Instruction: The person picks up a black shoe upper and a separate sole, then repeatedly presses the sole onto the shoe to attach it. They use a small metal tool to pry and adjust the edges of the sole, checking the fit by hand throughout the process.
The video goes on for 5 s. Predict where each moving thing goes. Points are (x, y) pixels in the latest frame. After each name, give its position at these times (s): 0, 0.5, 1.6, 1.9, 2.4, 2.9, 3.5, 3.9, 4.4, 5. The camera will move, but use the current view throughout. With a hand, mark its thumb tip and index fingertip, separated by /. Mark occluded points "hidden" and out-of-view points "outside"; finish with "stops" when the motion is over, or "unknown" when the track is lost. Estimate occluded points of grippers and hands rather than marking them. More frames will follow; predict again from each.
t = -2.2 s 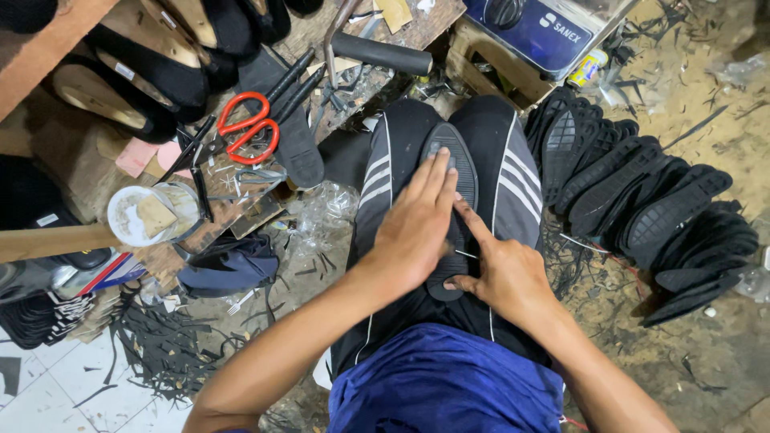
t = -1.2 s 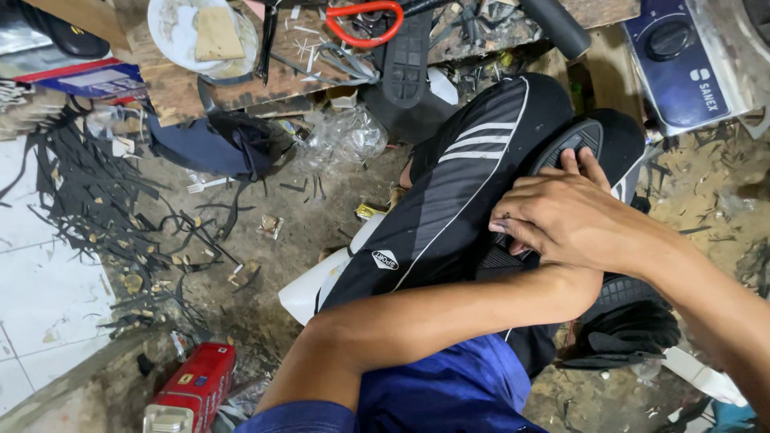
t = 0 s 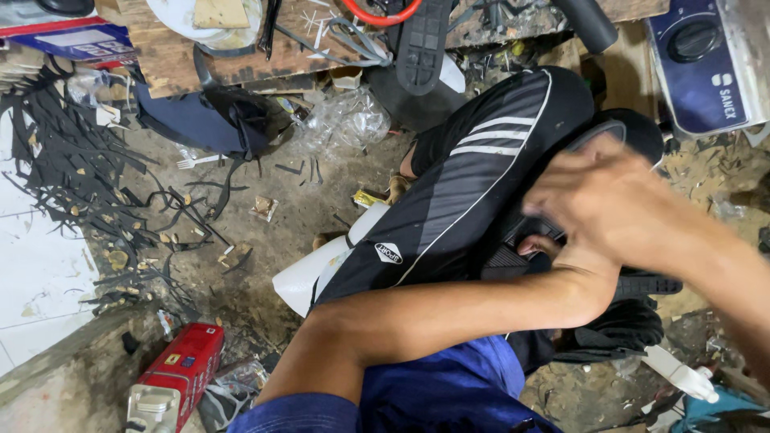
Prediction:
black rubber sole: (547, 204) (543, 217) (553, 209) (562, 209) (562, 210) (562, 208) (570, 194) (567, 188) (565, 202) (545, 220)
thin metal tool: hidden hidden (593, 151) (605, 164) (610, 141) (613, 119) (645, 105) (681, 102) (693, 168) (654, 208)
left hand: (593, 271)/(602, 246) (599, 253)/(613, 225) (517, 237)/(605, 166) (526, 240)/(584, 195) (529, 247)/(582, 208) (520, 245)/(612, 183) (566, 238)/(606, 198) (580, 226)/(599, 198) (566, 219)/(591, 196) (518, 238)/(589, 189)
right hand: (551, 218)/(537, 208) (555, 201)/(543, 194) (595, 148)/(585, 152) (593, 175)/(587, 169) (580, 161)/(576, 162) (596, 132)/(598, 136) (616, 116)/(621, 119) (656, 107)/(650, 113) (677, 156)/(666, 164) (639, 207)/(651, 207)

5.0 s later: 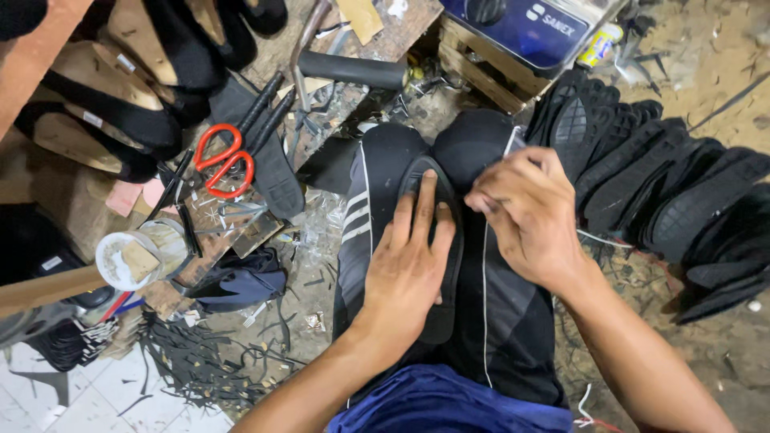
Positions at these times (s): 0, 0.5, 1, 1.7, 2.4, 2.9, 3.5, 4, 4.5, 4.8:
black rubber sole: (431, 247) (433, 250) (434, 253) (437, 259) (434, 268) (434, 266) (432, 258) (439, 232) (441, 210) (370, 329)
thin metal tool: (478, 196) (474, 239) (472, 247) (468, 269) (465, 287) (464, 326) hidden hidden hidden hidden
left hand: (427, 272)/(441, 201) (429, 295)/(439, 205) (426, 298)/(434, 205) (424, 299)/(440, 209) (425, 292)/(441, 207) (430, 293)/(444, 206) (433, 280)/(446, 196) (450, 241)/(458, 179) (465, 202)/(469, 171) (464, 221)/(434, 162)
right hand: (473, 199)/(472, 198) (478, 248)/(478, 245) (471, 270)/(474, 270) (471, 315)/(467, 310) (469, 312)/(464, 308) (470, 351)/(465, 347) (455, 376)/(453, 374) (422, 360)/(415, 361) (410, 322)/(407, 316) (420, 337)/(426, 324)

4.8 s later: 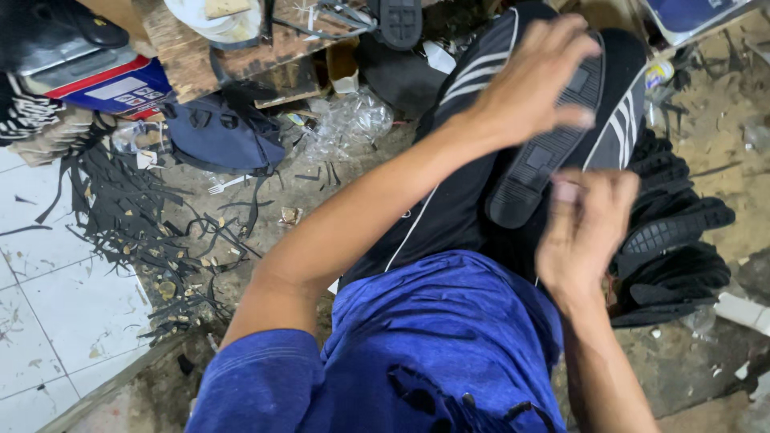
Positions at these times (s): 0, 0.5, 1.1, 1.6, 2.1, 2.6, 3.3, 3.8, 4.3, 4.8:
black rubber sole: (549, 135) (634, 142) (633, 158) (627, 157) (663, 142) stops
black shoe upper on a wooden last: (496, 192) (548, 130) (562, 84) (476, 25) (483, 33) (501, 42) (556, 54) (553, 79) (520, 87) (489, 45)
left hand: (580, 124)/(585, 55) (574, 51)/(566, 47) outside outside outside outside outside outside outside outside
right hand: (545, 186)/(561, 173) (652, 224)/(638, 188) (611, 241)/(603, 208) (599, 226)/(625, 196) (604, 211)/(609, 189) (469, 191)/(510, 131) (485, 185)/(503, 134) (481, 190)/(498, 143) (475, 190)/(495, 145) (472, 194)/(496, 139)

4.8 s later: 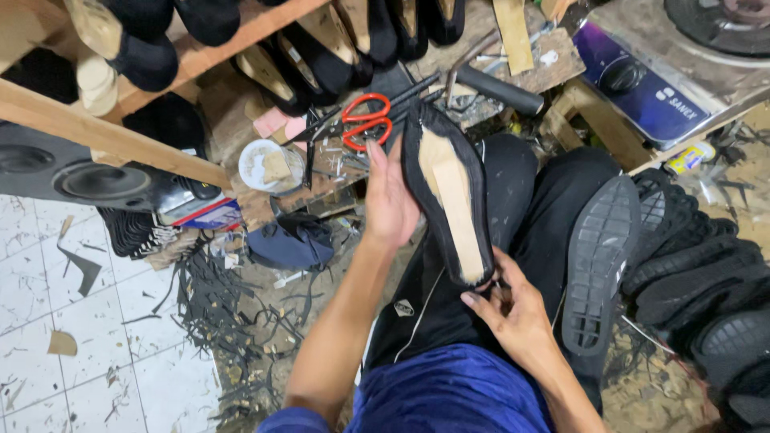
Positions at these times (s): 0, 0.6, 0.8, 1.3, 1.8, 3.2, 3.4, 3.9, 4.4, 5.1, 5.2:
black rubber sole: (599, 262) (599, 262) (599, 262) (599, 262) (599, 262) (599, 262) (599, 262) (537, 261) (452, 247) (389, 235) (382, 237)
black shoe upper on a wooden last: (449, 192) (444, 182) (448, 183) (440, 187) (441, 206) (417, 227) (418, 212) (453, 213) (418, 228) (413, 228) (408, 230)
thin metal tool: hidden hidden hidden hidden hidden hidden hidden (647, 343) (561, 295) hidden hidden
left hand: (366, 147)/(419, 124) (368, 129)/(417, 115) (385, 132)/(412, 119) (382, 140)/(409, 129) (360, 166)/(409, 142) (349, 181)/(399, 173) (352, 170)/(388, 158) (407, 174)/(426, 165) (437, 201)/(432, 173) (324, 194)/(353, 180) (318, 195)/(349, 181)
right hand: (467, 299)/(486, 250) (474, 278)/(487, 235) (479, 275)/(488, 237) (472, 280)/(489, 237) (454, 298)/(491, 237) (449, 309)/(484, 258) (546, 275)/(603, 245) (551, 280)/(557, 280) (485, 263)/(474, 249) (417, 305)/(441, 261) (416, 302)/(432, 259)

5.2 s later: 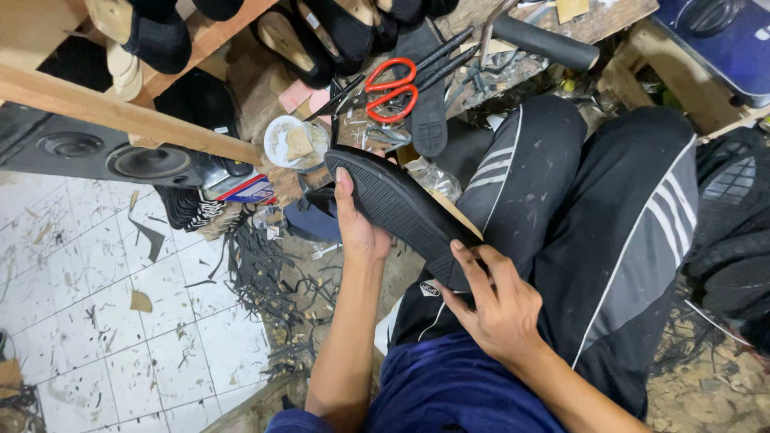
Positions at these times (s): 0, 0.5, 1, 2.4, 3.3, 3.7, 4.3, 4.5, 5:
black rubber sole: (401, 216) (400, 219) (397, 213) (588, 219) (615, 180) (602, 187) (600, 181) (599, 182) (615, 167)
black shoe upper on a wooden last: (431, 207) (432, 212) (431, 209) (373, 158) (231, 86) (241, 90) stops
black shoe upper on a wooden last: (346, 26) (346, 26) (346, 26) (346, 26) (346, 26) (346, 26) (357, 10) (336, 15) (488, 149)
left hand: (338, 171)/(371, 154) (335, 177)/(359, 158) (337, 175)/(359, 155) (377, 216)/(404, 185) (250, 73)/(215, 70) (310, 55)/(294, 42) outside outside (449, 176)/(486, 163)
right hand: (440, 282)/(455, 239) (436, 284)/(441, 239) (434, 288)/(430, 226) (441, 246)/(441, 187) (686, 221)/(703, 204) (658, 218)/(677, 196) (603, 227)/(650, 170) (602, 229)/(655, 175) (655, 190)/(636, 163)

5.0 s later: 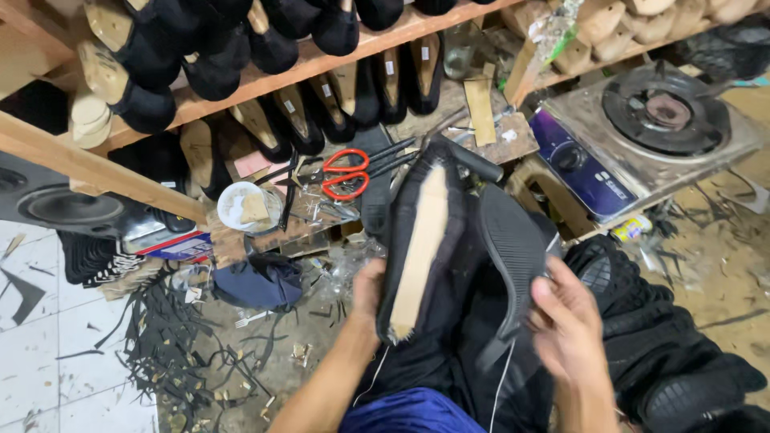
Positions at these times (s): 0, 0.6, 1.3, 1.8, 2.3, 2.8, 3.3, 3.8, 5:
black rubber sole: (511, 265) (460, 274) (447, 293) (434, 292) (434, 289) (400, 262) (388, 255) (386, 243) (396, 241)
black shoe upper on a wooden last: (423, 241) (419, 265) (383, 266) (390, 279) (396, 277) (387, 261) (386, 254) (387, 244) (389, 244)
thin metal tool: hidden hidden hidden hidden hidden (434, 330) hidden hidden (456, 320)
left hand: (389, 258)/(419, 249) (435, 264)/(433, 227) (388, 235)/(416, 202) (430, 252)/(428, 217) (429, 250)/(429, 220) (373, 207)/(359, 175) (340, 190)/(333, 181) (330, 185)/(330, 181) (350, 179)/(342, 172)
right hand: (537, 284)/(525, 263) (483, 281)/(478, 280) (472, 299)/(469, 294) (463, 296)/(462, 296) (463, 296)/(461, 296) (402, 324)/(441, 286) (411, 316)/(431, 284) (415, 309)/(477, 262) (426, 309)/(440, 287)

